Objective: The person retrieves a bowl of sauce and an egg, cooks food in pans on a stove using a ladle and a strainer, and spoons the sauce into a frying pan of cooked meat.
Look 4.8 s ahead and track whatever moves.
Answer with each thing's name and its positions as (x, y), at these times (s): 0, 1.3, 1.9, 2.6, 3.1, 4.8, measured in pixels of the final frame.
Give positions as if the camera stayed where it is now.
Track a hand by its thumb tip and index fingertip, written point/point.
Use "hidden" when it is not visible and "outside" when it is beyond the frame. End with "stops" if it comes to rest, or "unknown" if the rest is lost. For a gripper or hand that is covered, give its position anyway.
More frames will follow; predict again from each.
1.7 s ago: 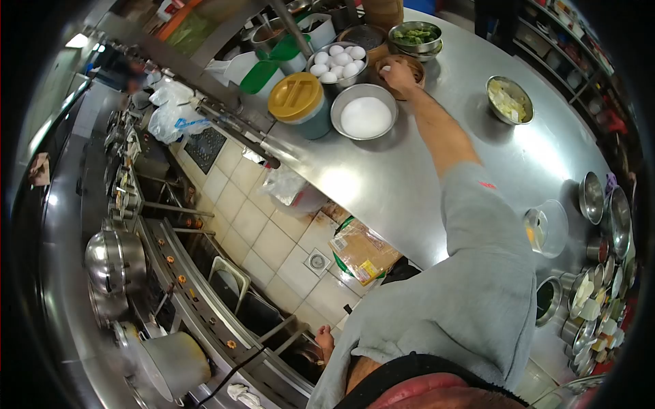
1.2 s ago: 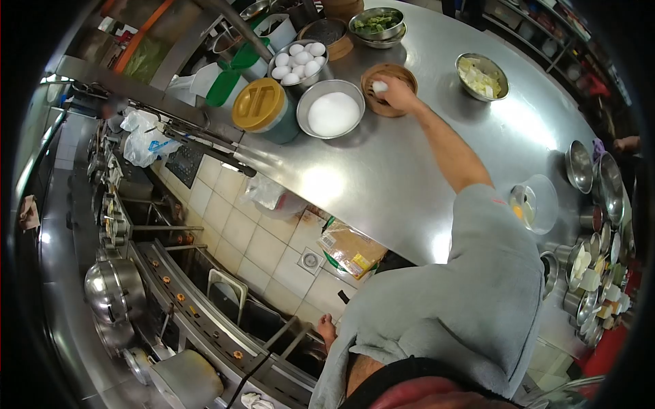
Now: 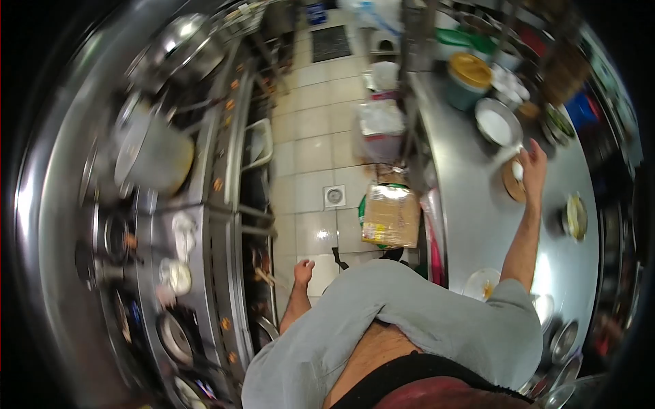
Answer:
left hand: (313, 260)/(308, 258) (304, 391)/(303, 392) outside (269, 404)/(271, 401) outside (325, 369)/(321, 363)
right hand: (522, 148)/(529, 139) outside (220, 407)/(206, 403) outside outside outside

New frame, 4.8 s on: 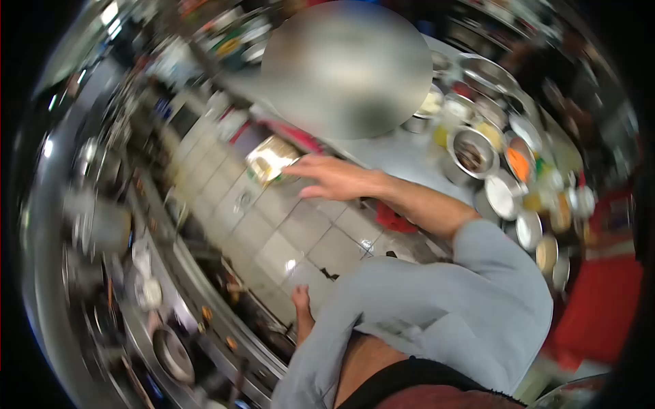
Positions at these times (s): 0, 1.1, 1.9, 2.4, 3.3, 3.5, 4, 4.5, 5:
long steel ladle with wooden handle: (238, 382) outside outside outside (220, 404) (210, 397) (220, 398) (226, 398) (226, 398)
clear plastic bowl of creamy sauce: (149, 293) (149, 293) (149, 293) (149, 293) (149, 293) (149, 293) (149, 293) (143, 297) (135, 296)
left hand: (307, 284)/(303, 285) (287, 399)/(287, 388) (249, 408)/(253, 408) (249, 408)/(253, 407) outside/(251, 406) outside/(258, 401) (331, 328)/(336, 334) (270, 341)/(273, 340) (270, 313)/(276, 310)
right hand: (306, 194)/(287, 171) (252, 386)/(236, 398) outside/(225, 404) (244, 397)/(228, 399) (209, 367)/(209, 386) (209, 363)/(203, 380) (205, 380)/(199, 385) (137, 297)/(136, 291) (130, 342)/(119, 343)

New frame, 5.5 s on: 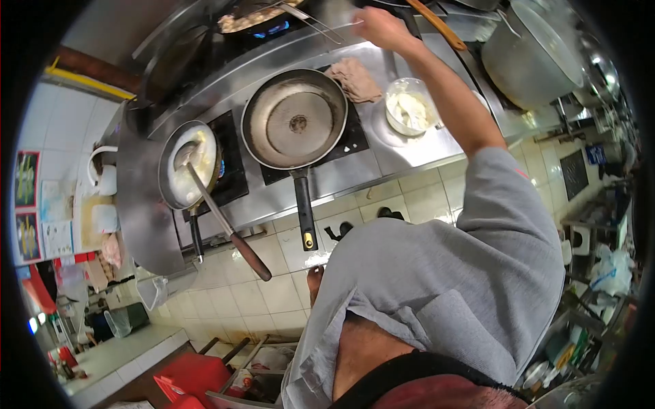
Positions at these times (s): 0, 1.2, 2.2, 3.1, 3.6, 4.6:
wire mesh strainer with metal handle: (278, 7) (278, 7) outside outside outside outside
left hand: (323, 264)/(319, 263) (353, 203)/(348, 194) (321, 278)/(325, 281) (313, 276)/(320, 278) (313, 277)/(318, 279) (314, 274)/(313, 275)
right hand: (354, 33)/(356, 24) (372, 63)/(372, 46) outside outside outside (303, 7)/(303, 8)

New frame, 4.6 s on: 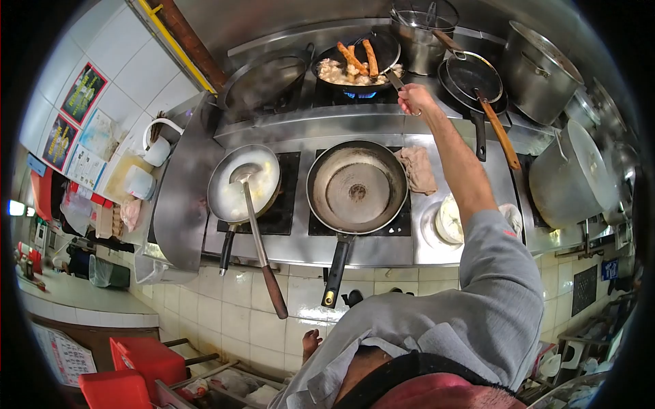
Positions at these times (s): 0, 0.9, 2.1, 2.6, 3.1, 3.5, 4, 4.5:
wire mesh strainer with metal handle: (372, 55) (366, 41) (379, 56) (376, 56) (386, 51) (386, 49) (372, 48) (377, 44)
bunch of golden fried rolls: (359, 58) hidden (360, 59) (366, 56) (368, 53) (366, 50) (353, 45) (361, 48)
left hand: (317, 326)/(314, 327) (313, 327)/(313, 327) (341, 322)/(339, 322) (385, 258)/(384, 249) (361, 79)/(361, 68) (362, 78)/(355, 73) (350, 80)/(339, 75) (354, 235)/(343, 225)
right hand: (400, 89)/(400, 89) (403, 75)/(401, 78) (407, 87)/(405, 86) (403, 90)/(401, 87) (403, 90)/(401, 88) (400, 89)/(399, 87) (386, 72)/(385, 73) (393, 67)/(389, 67)

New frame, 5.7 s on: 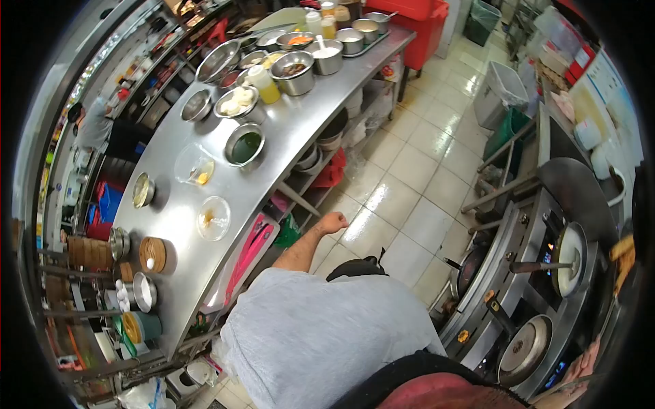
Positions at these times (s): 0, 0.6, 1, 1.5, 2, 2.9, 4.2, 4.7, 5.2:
wire mesh strainer with metal handle: (624, 264) outside (206, 33) (201, 38) (256, 9) hidden (588, 374) hidden (575, 391)
bunch of golden fried rolls: (623, 261) outside (202, 38) (200, 59) hidden hidden hidden hidden hidden
left hand: (346, 225)/(343, 222) (309, 189)/(310, 183) (294, 173)/(300, 170) (291, 170)/(299, 166) (319, 178)/(322, 173) (456, 279)/(457, 275) (499, 313)/(498, 314) (452, 242)/(444, 240) (456, 257)/(454, 254)
right hand: (593, 349)/(596, 343) (317, 33)/(316, 29) (225, 54)/(226, 52) (235, 63)/(233, 54) (269, 46)/(272, 41) outside (548, 391)/(554, 391) outside (549, 399)/(552, 398)

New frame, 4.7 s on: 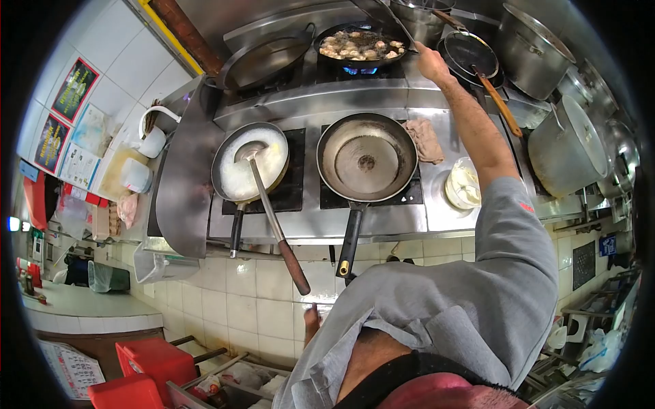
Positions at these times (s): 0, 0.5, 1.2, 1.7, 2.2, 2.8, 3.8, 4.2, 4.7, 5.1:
wire mesh strainer with metal handle: (377, 12) (365, 35) (336, 39) (370, 11) (363, 32) (368, 11) (346, 14) (352, 26) (373, 33) (354, 27)
left hand: (317, 299)/(320, 304) (326, 290)/(325, 290) (327, 300)/(325, 301) (322, 294)/(323, 297) (325, 300)/(327, 304) (320, 294)/(322, 293) (325, 290)/(324, 289) (324, 292)/(327, 292) stops
right hand: (420, 56)/(415, 42) (395, 70)/(392, 68) (394, 86)/(386, 71) (414, 58)/(409, 44) (401, 64)/(400, 58) (431, 60)/(422, 43) (406, 69)/(396, 51) (403, 80)/(395, 64) (405, 62)/(401, 59) (404, 68)/(398, 56)

